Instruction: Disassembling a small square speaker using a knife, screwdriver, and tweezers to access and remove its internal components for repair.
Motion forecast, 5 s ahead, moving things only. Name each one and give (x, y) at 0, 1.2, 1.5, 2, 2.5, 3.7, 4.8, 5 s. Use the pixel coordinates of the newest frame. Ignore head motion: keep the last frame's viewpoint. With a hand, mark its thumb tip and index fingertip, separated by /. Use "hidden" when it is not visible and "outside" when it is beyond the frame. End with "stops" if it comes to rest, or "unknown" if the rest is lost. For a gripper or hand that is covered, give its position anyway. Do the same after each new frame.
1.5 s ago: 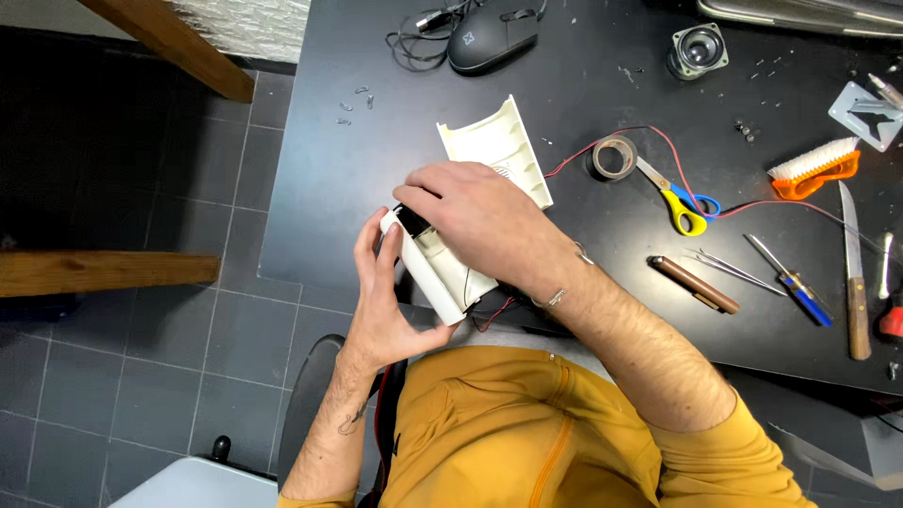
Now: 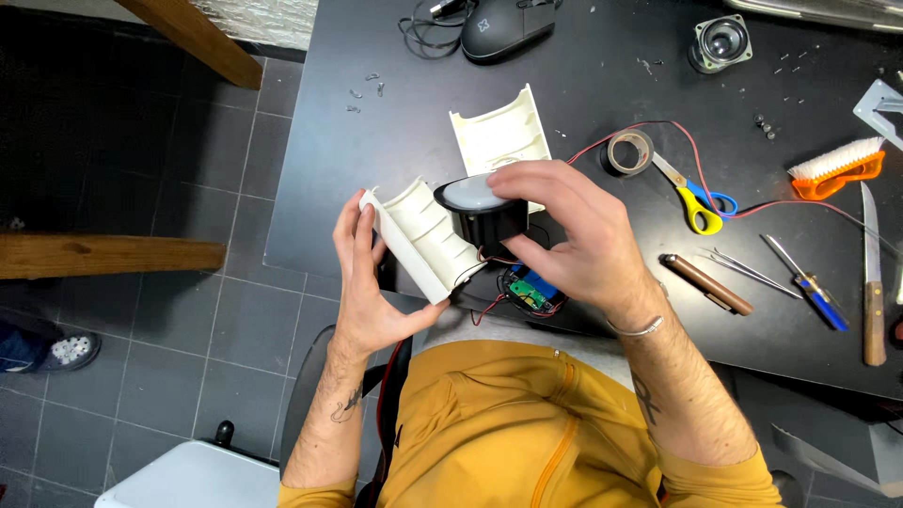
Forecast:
plain white casing half: (423, 243) (431, 225) (434, 224) (434, 221) (433, 228) stops
black speaker end cap: (483, 209) (625, 227) (619, 235) (620, 243) stops
left hand: (452, 302)/(367, 200) (456, 284)/(391, 191) (460, 283)/(395, 188) (458, 279)/(392, 185) (474, 292)/(416, 196) (612, 279)/(615, 274) (466, 121)/(456, 97) (452, 113)/(456, 122)
right hand: (498, 218)/(491, 192) (641, 253)/(654, 223) (632, 256)/(655, 227) (624, 267)/(653, 231) (631, 276)/(660, 243) (623, 271)/(662, 242) (622, 271)/(661, 238) (620, 270)/(653, 238)

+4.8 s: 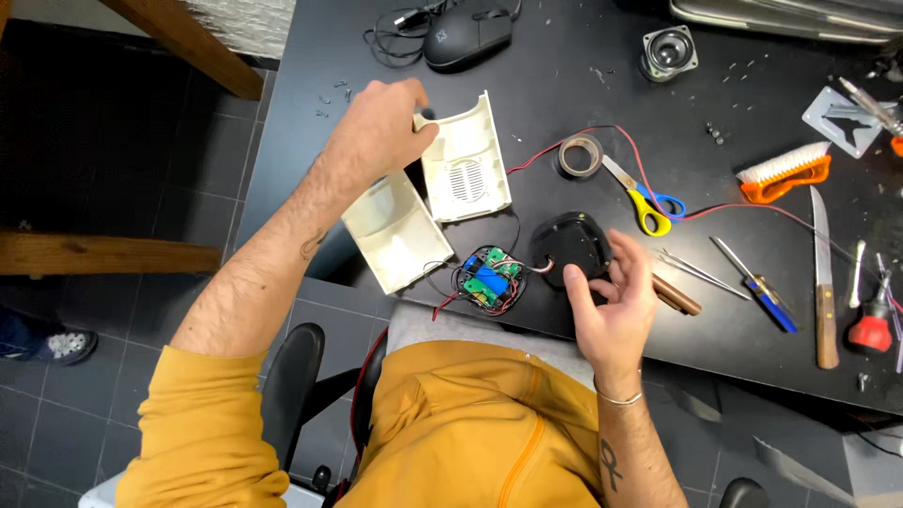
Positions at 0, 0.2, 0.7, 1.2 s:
white casing half with grille: (461, 161) (458, 155) (445, 140) (450, 139)
left hand: (427, 124)/(420, 103) (413, 116)/(419, 125) (401, 103)/(402, 115) (419, 103)/(394, 93)

